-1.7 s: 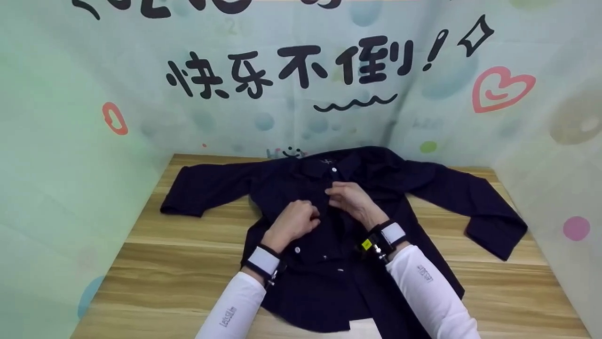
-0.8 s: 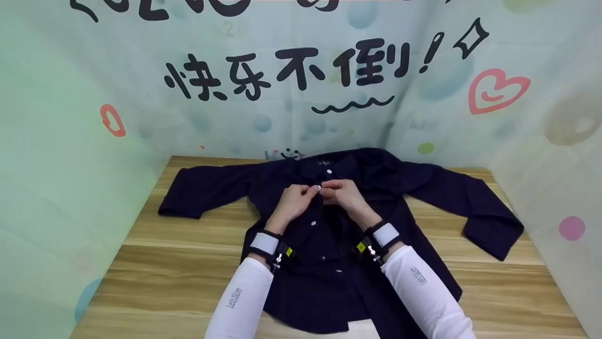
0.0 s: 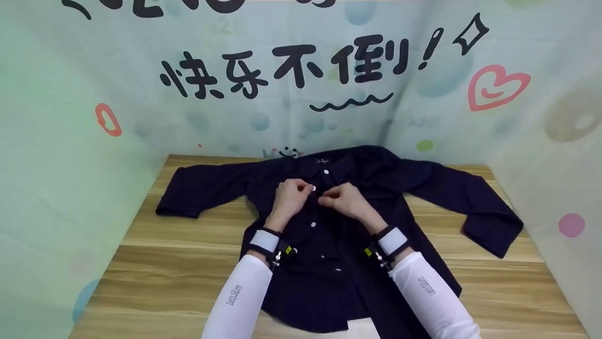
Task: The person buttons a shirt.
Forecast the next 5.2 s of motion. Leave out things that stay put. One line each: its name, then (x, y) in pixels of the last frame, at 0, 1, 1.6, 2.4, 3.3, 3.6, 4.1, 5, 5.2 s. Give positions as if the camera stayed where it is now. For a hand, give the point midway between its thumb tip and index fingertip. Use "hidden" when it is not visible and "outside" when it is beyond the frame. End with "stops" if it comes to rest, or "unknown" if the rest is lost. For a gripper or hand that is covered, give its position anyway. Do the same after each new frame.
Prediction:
right hand: (319, 193) (383, 201) (332, 204) (328, 201) (331, 195) (329, 188) (328, 185) (323, 189) (322, 189)

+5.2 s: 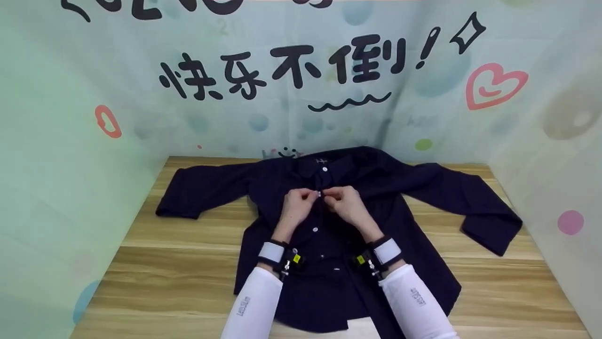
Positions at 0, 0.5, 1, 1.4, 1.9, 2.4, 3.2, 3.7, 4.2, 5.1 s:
left hand: (316, 186) (313, 192) (316, 189) (317, 188) (318, 189) (317, 191) (296, 214) (299, 207) (300, 219) (292, 200)
right hand: (321, 189) (320, 190) (322, 189) (320, 190) (321, 191) (327, 194) (337, 217) (333, 210) (333, 210) (322, 194)

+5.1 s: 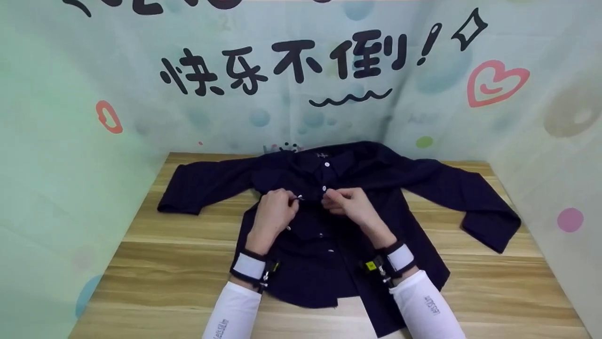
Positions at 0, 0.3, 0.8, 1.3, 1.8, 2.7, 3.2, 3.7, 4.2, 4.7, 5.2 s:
left hand: (294, 194) (299, 194) (315, 211) (310, 209) (304, 200) (306, 199) (305, 199) (304, 200) (307, 198) stops
right hand: (324, 188) (317, 193) (318, 189) (314, 201) (312, 198) (330, 189) (341, 212) (355, 206) (334, 200) (322, 197) (318, 198)

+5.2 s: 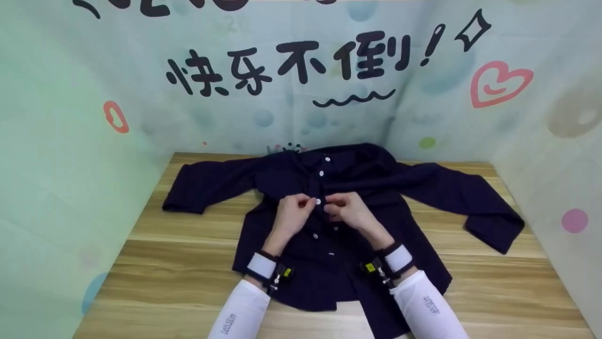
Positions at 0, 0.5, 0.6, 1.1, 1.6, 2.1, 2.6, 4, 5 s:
left hand: (313, 195) (313, 194) (313, 195) (311, 201) (313, 198) (313, 193) (316, 195) (304, 205) (306, 215)
right hand: (321, 198) (320, 198) (321, 197) (319, 199) (318, 198) (321, 193) (319, 197) (348, 189) (349, 201)

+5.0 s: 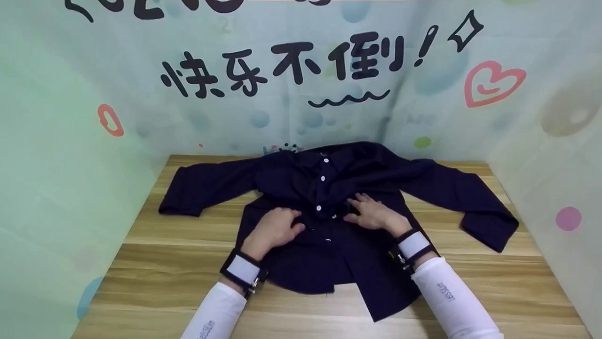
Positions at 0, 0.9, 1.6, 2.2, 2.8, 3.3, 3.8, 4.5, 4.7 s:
left hand: (303, 215) (243, 233) (287, 230) (292, 232) (296, 218) (306, 222) (310, 230) (308, 208) (308, 208)
right hand: (345, 200) (346, 199) (346, 200) (348, 196) (324, 207) (312, 204) stops

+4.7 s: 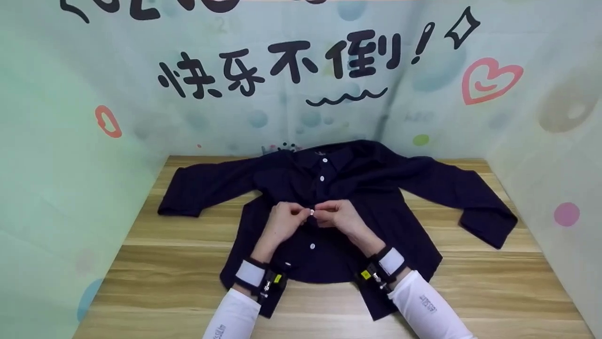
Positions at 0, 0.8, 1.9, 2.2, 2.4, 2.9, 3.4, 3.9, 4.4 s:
left hand: (307, 207) (302, 200) (296, 200) (295, 199) (295, 200) (301, 201) (310, 206) (315, 206) (315, 204)
right hand: (313, 205) (344, 227) (353, 216) (348, 214) (350, 217) (330, 201) (325, 202) (323, 207) (322, 209)

